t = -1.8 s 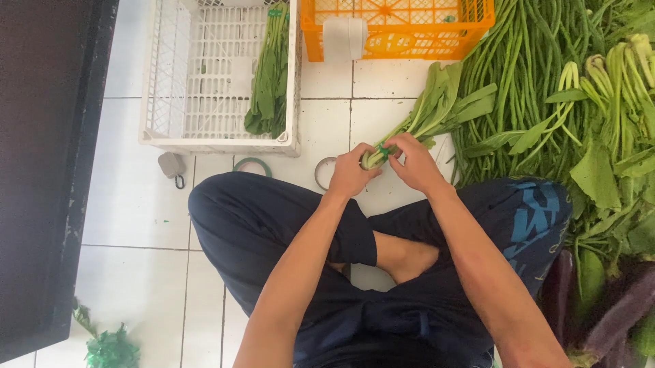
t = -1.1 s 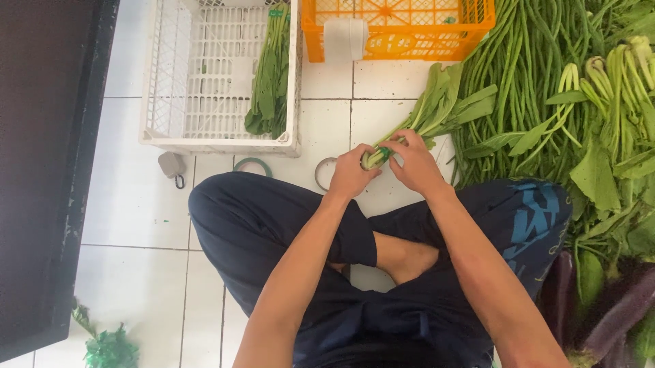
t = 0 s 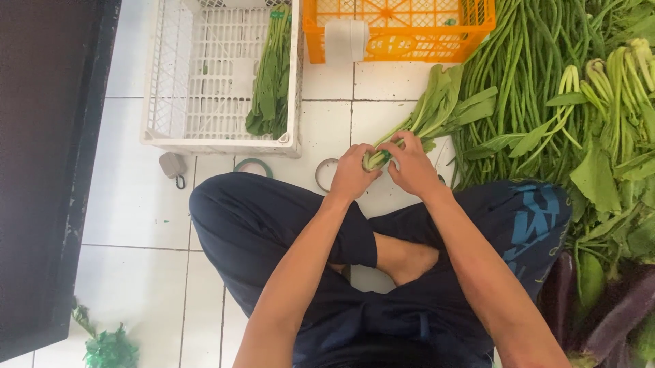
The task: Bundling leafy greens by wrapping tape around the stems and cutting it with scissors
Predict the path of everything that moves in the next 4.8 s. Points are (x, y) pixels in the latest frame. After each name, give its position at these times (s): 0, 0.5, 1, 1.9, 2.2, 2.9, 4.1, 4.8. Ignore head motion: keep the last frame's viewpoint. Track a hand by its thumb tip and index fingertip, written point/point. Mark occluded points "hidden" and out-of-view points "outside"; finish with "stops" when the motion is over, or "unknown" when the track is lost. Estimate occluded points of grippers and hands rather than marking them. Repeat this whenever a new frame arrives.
right hand: (393, 160)/(381, 149) (393, 161)/(383, 147) (391, 163)/(383, 148) (392, 165)/(389, 149) (393, 161)/(388, 144) (401, 161)/(387, 149) (404, 161)/(386, 148) (406, 164)/(390, 139)

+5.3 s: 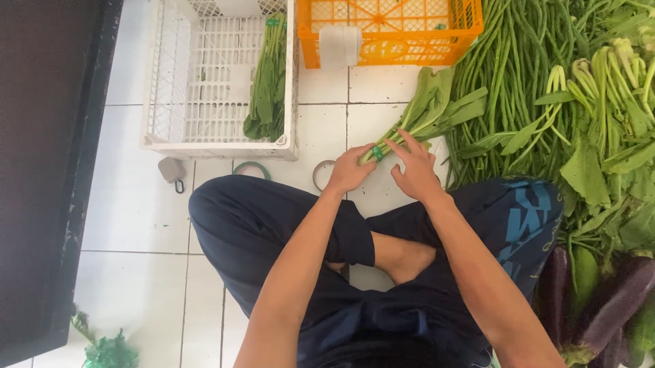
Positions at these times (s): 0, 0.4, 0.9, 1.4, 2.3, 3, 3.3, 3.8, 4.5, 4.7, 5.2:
left hand: (375, 164)/(373, 143) (376, 156)/(373, 147) (361, 141)/(361, 147) (361, 140)/(363, 149) (373, 155)/(364, 146) (376, 164)/(361, 144) stops
right hand: (397, 167)/(384, 142) (394, 170)/(377, 147) (389, 175)/(371, 145) (395, 166)/(374, 148) (397, 159)/(379, 152) (395, 162)/(377, 145) (395, 163)/(379, 148) (398, 164)/(383, 151) (400, 162)/(386, 150) (400, 162)/(386, 144) (402, 151)/(392, 124)

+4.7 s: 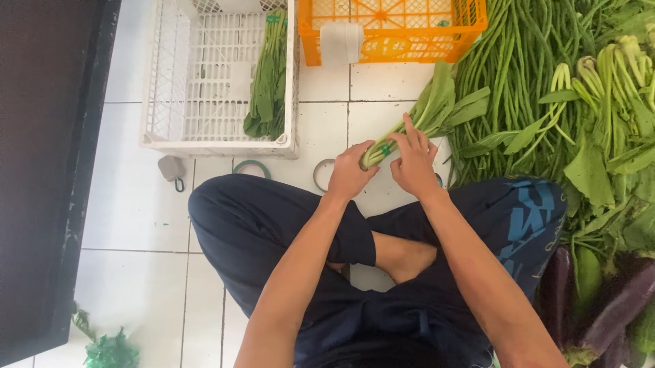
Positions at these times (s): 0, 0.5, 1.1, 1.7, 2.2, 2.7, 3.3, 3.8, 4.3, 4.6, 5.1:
leafy green bundle with green tape: (418, 121) (419, 121) (365, 113) (271, 100) (212, 64) (239, 64) (251, 71) (260, 75) (256, 70) (261, 74) (257, 69)
left hand: (377, 166)/(372, 141) (378, 168)/(374, 141) (395, 186)/(350, 115) (280, 138)/(251, 106) (214, 73)/(206, 43) (248, 65)/(222, 44) (256, 57)/(239, 50) (265, 62)/(256, 61) (261, 50)/(252, 56) (264, 54)/(261, 61) (251, 41)/(247, 49)
right hand: (402, 160)/(388, 142) (404, 149)/(394, 123) (351, 103)/(366, 98) (340, 85)/(350, 79) (375, 121)/(376, 117) (375, 119)/(375, 114) (377, 118)/(375, 114) (376, 119)/(374, 113) (285, 117)/(303, 92) (285, 110)/(296, 82) (292, 117)/(302, 91)

